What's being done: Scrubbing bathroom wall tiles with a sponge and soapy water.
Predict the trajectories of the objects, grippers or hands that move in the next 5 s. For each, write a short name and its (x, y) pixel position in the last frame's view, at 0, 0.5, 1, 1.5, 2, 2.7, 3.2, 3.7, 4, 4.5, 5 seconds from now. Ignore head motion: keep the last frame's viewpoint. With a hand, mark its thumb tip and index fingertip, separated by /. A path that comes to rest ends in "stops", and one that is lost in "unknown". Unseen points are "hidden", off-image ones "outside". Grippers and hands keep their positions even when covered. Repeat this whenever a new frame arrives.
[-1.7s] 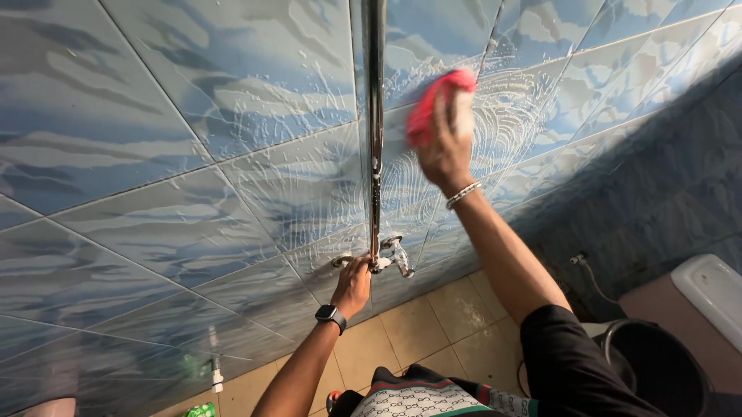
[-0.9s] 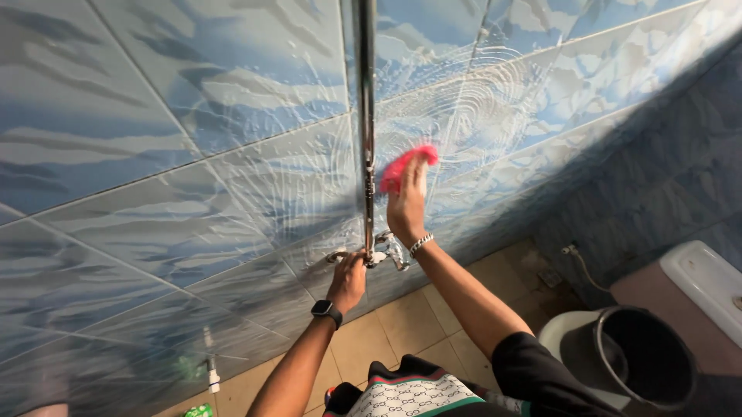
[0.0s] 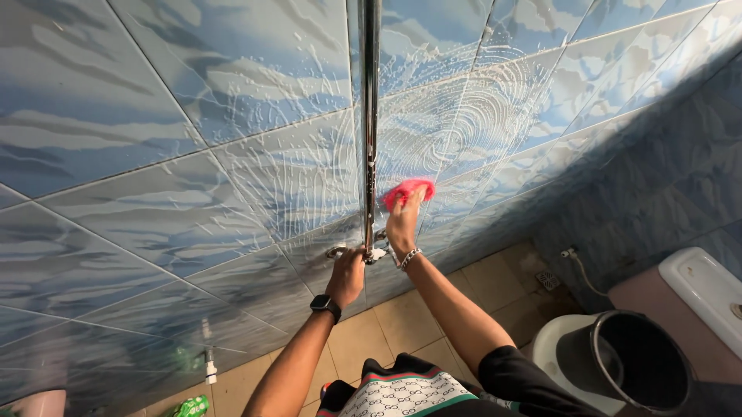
pink mesh sponge: (408, 192) (382, 144) (419, 173) (428, 187) (423, 126) (417, 189) (443, 148) (378, 184) (356, 171) (330, 147) (320, 241)
left hand: (363, 263)/(366, 248) (363, 263)/(367, 248) (361, 263)/(368, 251) (361, 263)/(365, 247) (363, 262)/(366, 248) (363, 263)/(365, 246) (364, 263)/(367, 248) (360, 238)/(350, 213) (357, 194)/(358, 169) (322, 164)/(332, 143) (311, 251)/(316, 240)
right hand: (402, 193)/(425, 181) (377, 175)/(374, 149) (408, 190)/(419, 160) (424, 185)/(446, 177) (413, 144)/(439, 106) (406, 205)/(416, 177) (446, 157)/(461, 147) (380, 183)/(380, 179) (390, 164)/(364, 168) (369, 187)/(358, 185) (369, 186)/(368, 194)

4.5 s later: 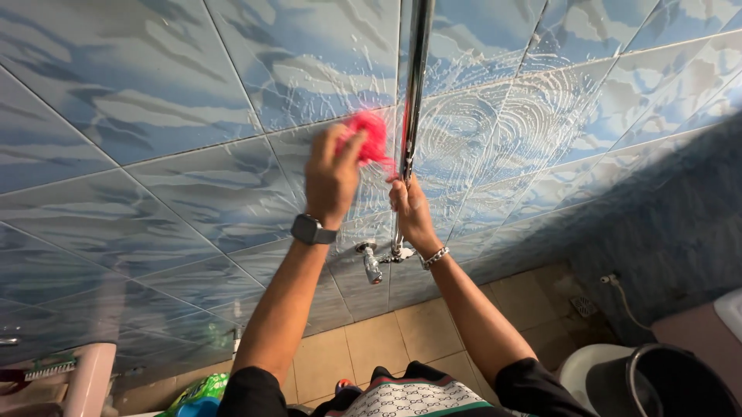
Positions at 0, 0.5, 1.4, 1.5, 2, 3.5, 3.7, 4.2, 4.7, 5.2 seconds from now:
pink mesh sponge: (364, 138) (341, 230) (363, 198) (367, 221) (346, 145) (388, 153) (393, 193) (367, 205) (393, 161) (412, 194)
left hand: (354, 153)/(366, 133) (332, 238)/(338, 228) (355, 201)/(358, 195) (362, 223)/(367, 217) (334, 159)/(341, 137) (389, 156)/(399, 141) (388, 198)/(394, 189) (359, 209)/(364, 200) (383, 170)/(394, 152) (390, 223)/(395, 198)
right hand: (396, 182)/(386, 179) (396, 182)/(394, 190) (396, 184)/(394, 192) (396, 183)/(394, 193) (396, 187)/(394, 195) (390, 229)/(395, 232) (390, 233)/(393, 227) (391, 237)/(393, 232) (401, 233)/(395, 216) (411, 189)/(414, 185)

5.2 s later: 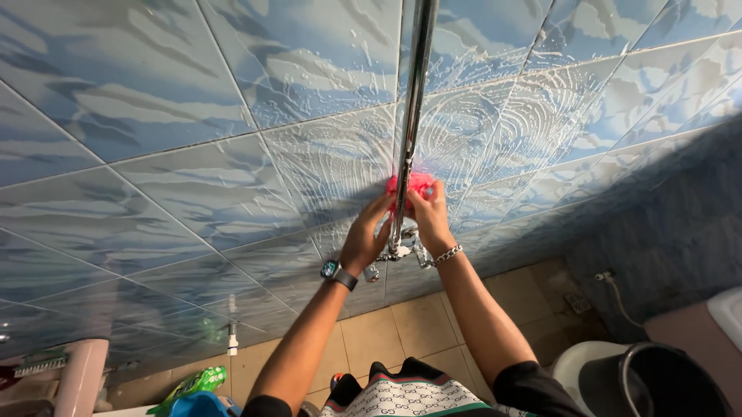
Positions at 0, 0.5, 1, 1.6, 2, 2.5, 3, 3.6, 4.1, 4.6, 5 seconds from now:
pink mesh sponge: (412, 191) (412, 130) (400, 232) (422, 173) (419, 214) (493, 106) (438, 210) (488, 125) (455, 212) (487, 84) (536, 153)
left hand: (390, 221)/(394, 196) (387, 267)/(384, 242) (382, 261)/(386, 238) (379, 258)/(384, 242) (377, 259)/(384, 242) (377, 259)/(384, 243) (373, 257)/(383, 239) (378, 258)/(384, 243) stops
right hand: (410, 186)/(413, 182) (406, 144)/(413, 124) (400, 233)/(393, 222) (417, 173)/(425, 165) (414, 214)/(424, 208) (492, 105)/(511, 90) (442, 209)/(447, 205) (475, 127)/(494, 104) (456, 205)/(457, 199) (463, 98)/(490, 63) (531, 152)/(555, 143)

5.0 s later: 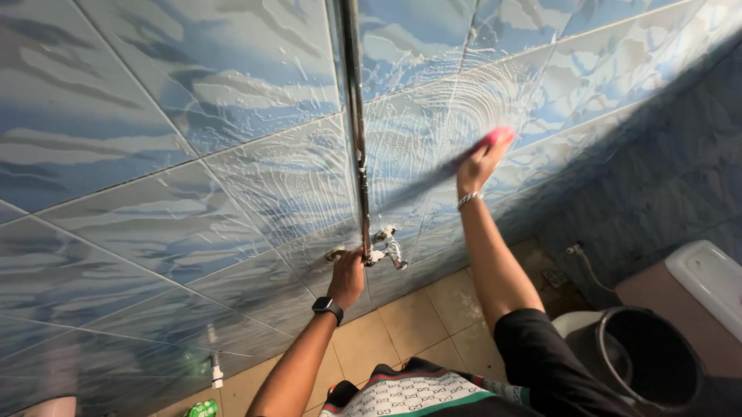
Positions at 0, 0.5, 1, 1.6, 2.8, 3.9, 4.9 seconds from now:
pink mesh sponge: (494, 141) (447, 173) (401, 168) (415, 146) (383, 115) (379, 170) (386, 170)
right hand: (489, 141)/(510, 129) (448, 162)/(450, 155) (385, 182)/(392, 153) (406, 158)/(421, 128) (383, 126)/(384, 104) (369, 178)/(369, 163) (381, 177)/(377, 163)

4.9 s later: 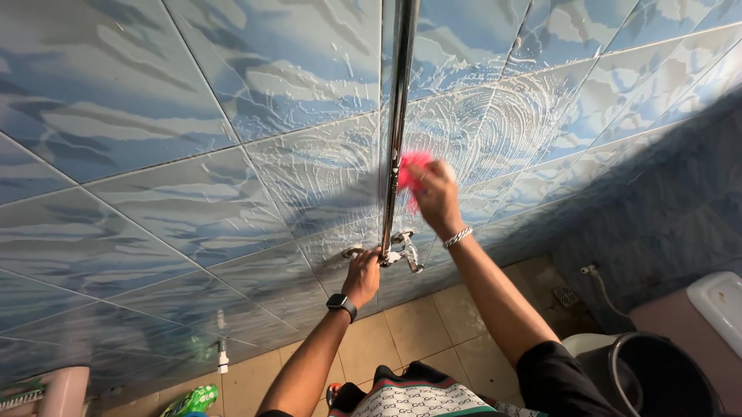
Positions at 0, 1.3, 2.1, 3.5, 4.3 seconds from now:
pink mesh sponge: (414, 173) (430, 138) (427, 163) (581, 73) (547, 130)
right hand: (408, 179)/(406, 165) (413, 163)/(416, 136) (405, 183)/(403, 161) (548, 86)/(579, 63) (530, 128)/(551, 121)

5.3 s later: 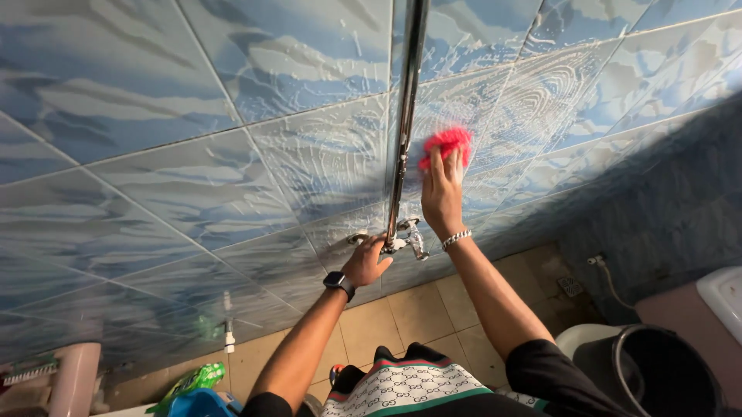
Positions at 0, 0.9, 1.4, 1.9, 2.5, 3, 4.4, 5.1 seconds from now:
pink mesh sponge: (445, 147) (408, 139) (418, 179) (419, 190) (426, 181) (420, 181) (418, 198) (403, 202)
left hand: (389, 258)/(388, 235) (403, 242)/(392, 239) (405, 240)/(396, 236) (400, 210)/(394, 214) (405, 223)/(398, 225) (396, 209)/(384, 222) (363, 220)/(367, 232) (359, 204)/(363, 216)
right hand: (426, 169)/(434, 144) (410, 158)/(405, 148) (412, 190)/(409, 168) (412, 202)/(413, 176) (427, 183)/(432, 170) (423, 183)/(421, 170) (404, 200)/(403, 190) (402, 205)/(395, 194)

